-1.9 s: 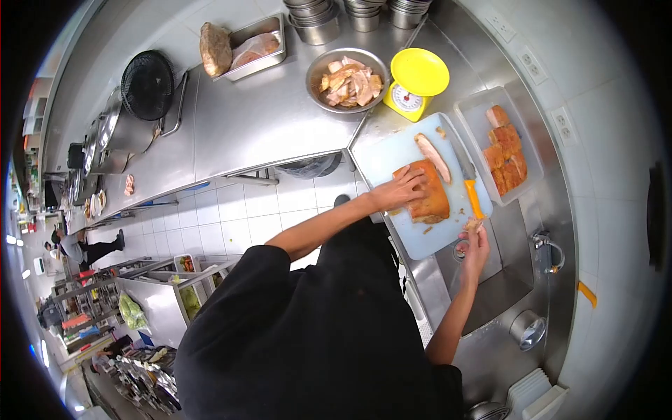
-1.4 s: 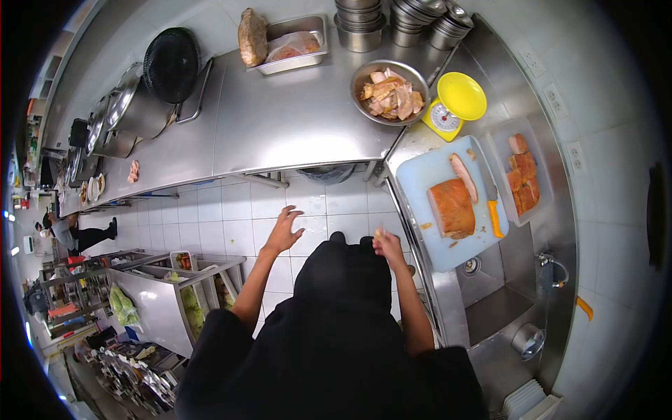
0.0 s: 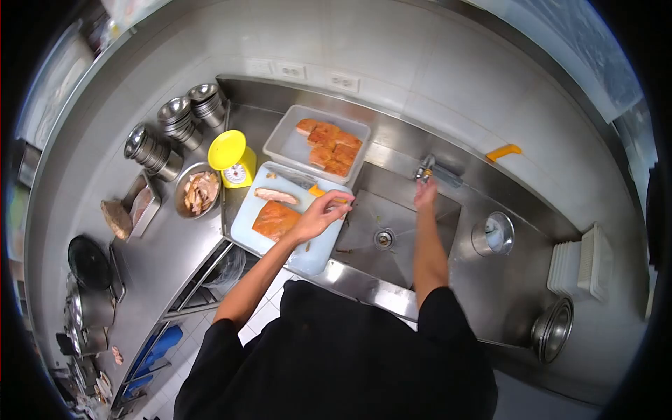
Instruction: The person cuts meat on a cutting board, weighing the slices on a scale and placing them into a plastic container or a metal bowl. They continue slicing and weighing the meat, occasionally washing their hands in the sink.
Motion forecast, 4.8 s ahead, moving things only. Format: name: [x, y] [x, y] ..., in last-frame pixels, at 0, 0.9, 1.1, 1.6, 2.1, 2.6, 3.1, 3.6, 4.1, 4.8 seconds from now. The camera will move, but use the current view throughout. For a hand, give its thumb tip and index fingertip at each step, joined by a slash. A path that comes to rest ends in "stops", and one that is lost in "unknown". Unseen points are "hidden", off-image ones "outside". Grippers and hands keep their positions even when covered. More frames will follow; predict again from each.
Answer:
knife with orange handle: [306, 184] [306, 184] [306, 184] [306, 184] [303, 189] [319, 229] [270, 227] [261, 222] [265, 208] [272, 223]
large slab of pork belly: [275, 220] [275, 220] [275, 220] [275, 220] [275, 220] [281, 224] [275, 214] [281, 215] stops
long thin slice of pork: [276, 195] [276, 195] [276, 195] [282, 197] [199, 189] [199, 195] stops
left hand: [346, 208]/[351, 200] [381, 220]/[380, 220] [349, 229]/[355, 217] [267, 200]/[270, 191] [201, 195]/[202, 190] [259, 234]/[280, 207] [258, 217]/[249, 195] [263, 209]/[262, 201] stops
right hand: [432, 178]/[430, 175] [422, 193]/[428, 179] [424, 200]/[430, 201] [332, 209]/[332, 199] [318, 208]/[321, 198] [323, 252]/[336, 255] [273, 253]/[282, 255] [265, 246]/[273, 247] [269, 231]/[279, 233] [275, 246]/[285, 248]

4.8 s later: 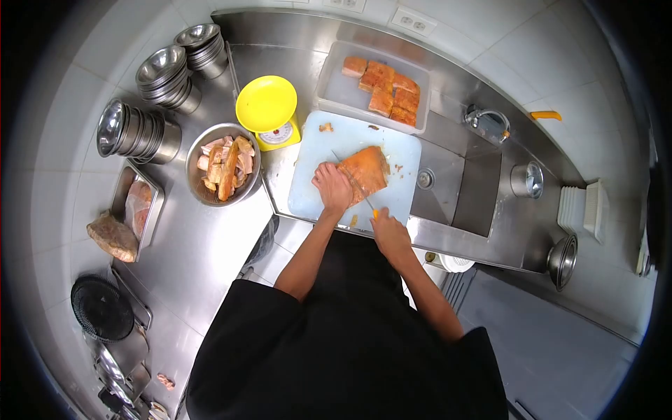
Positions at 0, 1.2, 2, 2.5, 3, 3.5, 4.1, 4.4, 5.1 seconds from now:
knife with orange handle: [362, 192] [362, 188] [357, 200] [349, 198] [359, 199] [360, 201] [362, 208] [362, 207] [362, 197]
rectangular block of pork belly: hidden [317, 186] [325, 189] [327, 188] [302, 175] [264, 92] [271, 93] [271, 93] [329, 186]
left hand: [340, 170]/[335, 166] [332, 205]/[309, 194] [326, 189]/[320, 174] [329, 187]/[321, 183] [301, 169]/[299, 162] [271, 107]/[253, 89] [280, 114]/[255, 82] [280, 111]/[254, 80] [326, 199]/[325, 173]
right hand: [372, 220]/[384, 219] [375, 216]/[387, 211] [364, 228]/[377, 227] [359, 227]/[372, 226] [370, 228]/[380, 225] [372, 233]/[382, 228] [370, 241]/[380, 235] [370, 241]/[381, 234] [374, 223]/[383, 220]

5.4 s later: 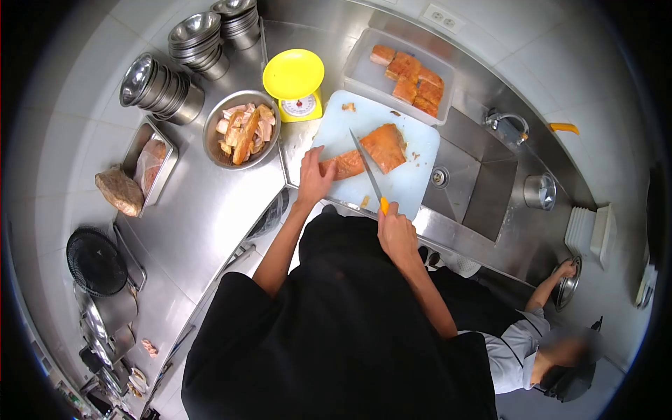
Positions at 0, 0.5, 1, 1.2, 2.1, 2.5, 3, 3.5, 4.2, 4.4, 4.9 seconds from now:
knife with orange handle: [373, 180] [358, 180] [355, 178] [357, 183] [347, 162] [369, 179] [374, 184] [376, 183] [396, 183] [434, 174] [466, 183]
rectangular block of pork belly: [342, 165] [342, 165] [343, 164] [344, 163] [333, 159] [334, 178] [301, 116] [295, 66] [297, 65] [326, 56] [368, 64]
left hand: [333, 164]/[325, 148] [336, 160]/[335, 155] [338, 160]/[336, 157] [339, 160]/[337, 157] [335, 154]/[332, 154] [331, 191]/[335, 162] [296, 116]/[306, 101] [308, 77]/[282, 61] [309, 77]/[282, 55] [342, 60]/[316, 52] [383, 66]/[361, 53]
right hand: [380, 213]/[392, 213] [367, 215]/[379, 214] [364, 215]/[374, 214] [368, 218]/[378, 220] [355, 187]/[366, 184] [383, 204]/[395, 201] [386, 211]/[398, 207] [389, 214]/[400, 210] [417, 216]/[424, 213] [448, 216]/[451, 216] [473, 221]/[476, 221]

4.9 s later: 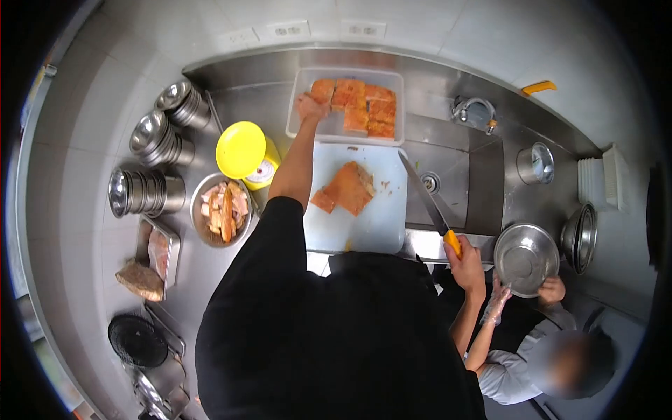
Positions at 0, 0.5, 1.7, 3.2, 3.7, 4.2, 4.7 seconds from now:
knife with orange handle: [433, 207] [413, 186] [420, 201] [414, 211] [390, 201] [368, 203] [357, 189]
rectangular block of pork belly: [312, 106] [317, 106] [317, 106] [325, 114] [320, 118] stops
small cube of pork belly: [323, 201] [326, 202] [302, 75] [308, 98] stops
left hand: [327, 102]/[302, 97] [338, 215]/[324, 194] [311, 74]/[298, 73] [333, 123]/[320, 108] [352, 217]/[336, 176] [346, 189]/[338, 176] [346, 192]/[339, 180]
right hand: [447, 245]/[454, 242] [434, 221]/[441, 214] [435, 232]/[443, 227] [431, 241]/[438, 237] [407, 232]/[418, 229] [380, 231]/[392, 229] [366, 215]/[379, 214]

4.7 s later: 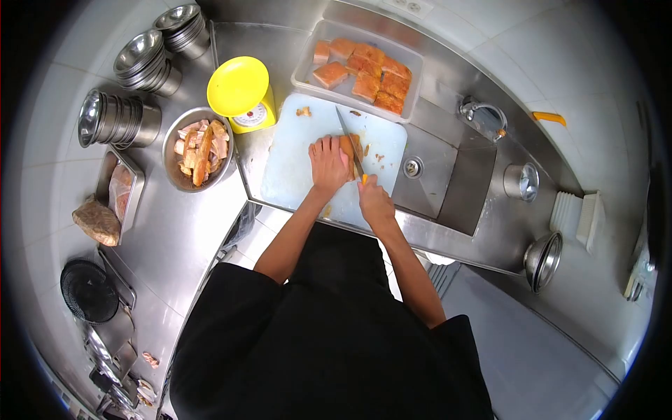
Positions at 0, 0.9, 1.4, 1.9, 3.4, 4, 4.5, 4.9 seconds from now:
knife with orange handle: [355, 155] [376, 192] [371, 191] [336, 191] [334, 172] [381, 222] [372, 217] [366, 209]
large slab of pork belly: [342, 156] [328, 180] [325, 173] [325, 172] [330, 164] [345, 162] [327, 166] [333, 169]
left hand: [342, 156]/[338, 142] [320, 201]/[326, 162] [318, 172]/[304, 153] [313, 166]/[309, 159] [324, 169]/[313, 158] [347, 174]/[339, 137] [315, 184]/[336, 163] [331, 169]/[321, 152]
right hand: [358, 185]/[371, 187] [379, 217]/[393, 215] [375, 223]/[389, 223] [343, 223]/[356, 224] [341, 202]/[353, 200] [391, 255]/[403, 252] [382, 248]/[393, 246] [371, 241]/[382, 240]

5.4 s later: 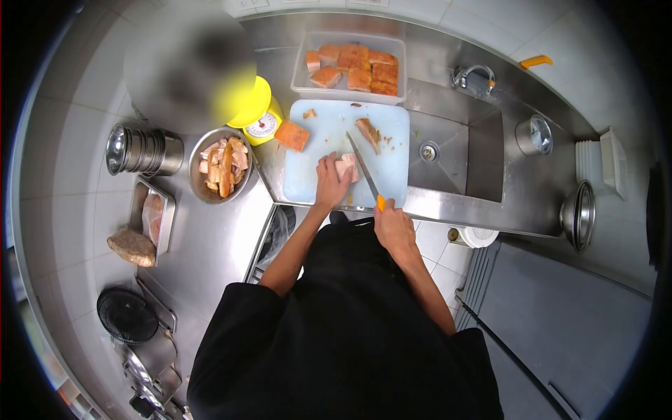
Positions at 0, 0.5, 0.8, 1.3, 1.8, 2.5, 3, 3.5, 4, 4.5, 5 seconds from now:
knife with orange handle: [369, 178] [385, 185] [387, 184] [383, 185] [384, 188] [382, 182] [388, 180] [398, 167] [390, 172] [383, 169] [373, 168]
large slab of pork belly: [346, 168] [360, 182] [294, 146] [231, 90] [238, 96] [237, 97] [338, 68] [356, 83] stops
square chunk of pork belly: [292, 135] [292, 135] [292, 135] [292, 135] [292, 135] [292, 135] [292, 135] [292, 135] [292, 135] [301, 131] [338, 153]
left hand: [349, 170]/[334, 155] [361, 194]/[348, 171] [273, 143]/[293, 132] [243, 94]/[225, 88] [250, 95]/[231, 94] [251, 98]/[228, 94] [339, 76]/[337, 57] [367, 86]/[364, 82] [367, 75]/[353, 61] [318, 136]/[285, 122] [336, 152]/[325, 134]
right hand: [377, 210]/[389, 211] [392, 214]/[405, 215] [395, 211]/[407, 212] [396, 210]/[407, 208] [396, 214]/[407, 212] [396, 210]/[406, 208] [407, 209]/[415, 206] [418, 193]/[422, 189] [410, 195]/[416, 191] [402, 191]/[409, 188] [387, 197]/[397, 195]

